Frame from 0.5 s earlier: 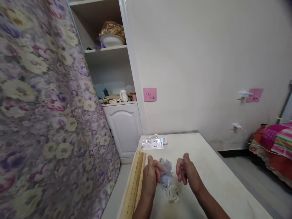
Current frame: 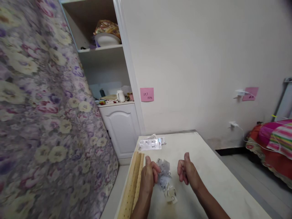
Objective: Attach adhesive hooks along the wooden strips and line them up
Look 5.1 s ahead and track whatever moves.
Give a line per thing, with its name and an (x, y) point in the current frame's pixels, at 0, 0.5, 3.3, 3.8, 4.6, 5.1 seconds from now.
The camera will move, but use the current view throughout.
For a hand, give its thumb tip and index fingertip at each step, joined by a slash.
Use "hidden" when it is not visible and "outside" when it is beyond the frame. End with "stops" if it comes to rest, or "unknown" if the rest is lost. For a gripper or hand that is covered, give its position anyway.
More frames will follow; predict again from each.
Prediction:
perforated wooden strip: (138, 184) (138, 184) (140, 193) (185, 194) (199, 213) (201, 215)
left hand: (148, 158)/(160, 173) (148, 158)/(160, 173) (131, 218)/outside outside/(160, 217) outside/(158, 216) outside/(158, 211)

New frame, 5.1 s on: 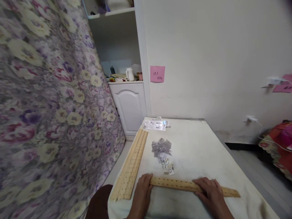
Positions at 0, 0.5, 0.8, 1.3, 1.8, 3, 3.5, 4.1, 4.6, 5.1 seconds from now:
small hook with white adhesive pad: (170, 170) (170, 170) (170, 170) (169, 170) (169, 170) (159, 189) (160, 194) (159, 189) (157, 192) (159, 201)
left hand: (151, 185)/(153, 176) (149, 186)/(150, 174) (147, 185)/(149, 175) (146, 186)/(149, 175) (145, 188)/(149, 176) (155, 191)/(158, 192) (155, 198)/(157, 198) (157, 193)/(158, 196) (154, 192)/(153, 198) (154, 199)/(153, 204)
right hand: (197, 191)/(194, 182) (195, 191)/(193, 181) (180, 177)/(176, 175) (172, 175)/(169, 174) (171, 172)/(170, 173) (163, 188)/(162, 182) (162, 188)/(162, 185) (163, 188)/(164, 187) (165, 190)/(163, 187) (161, 197)/(161, 197)

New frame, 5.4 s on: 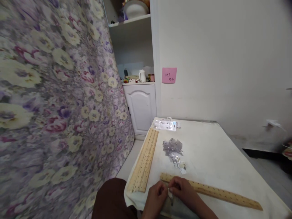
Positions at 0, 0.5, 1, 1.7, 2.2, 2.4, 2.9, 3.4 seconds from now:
small hook with white adhesive pad: (170, 194) (164, 176) stops
left hand: (166, 188)/(166, 194) (162, 183)/(163, 180) (163, 184)/(163, 183) (163, 182)/(163, 184) (163, 183)/(163, 183) (163, 183)/(163, 183) (162, 184)/(162, 181) (162, 184)/(161, 178)
right hand: (172, 190)/(171, 190) (167, 172)/(165, 174) (167, 171)/(166, 172) (165, 173)/(166, 173) (165, 175)/(166, 174) (165, 175)/(166, 174) (165, 173)/(166, 169) (194, 180)/(192, 177)

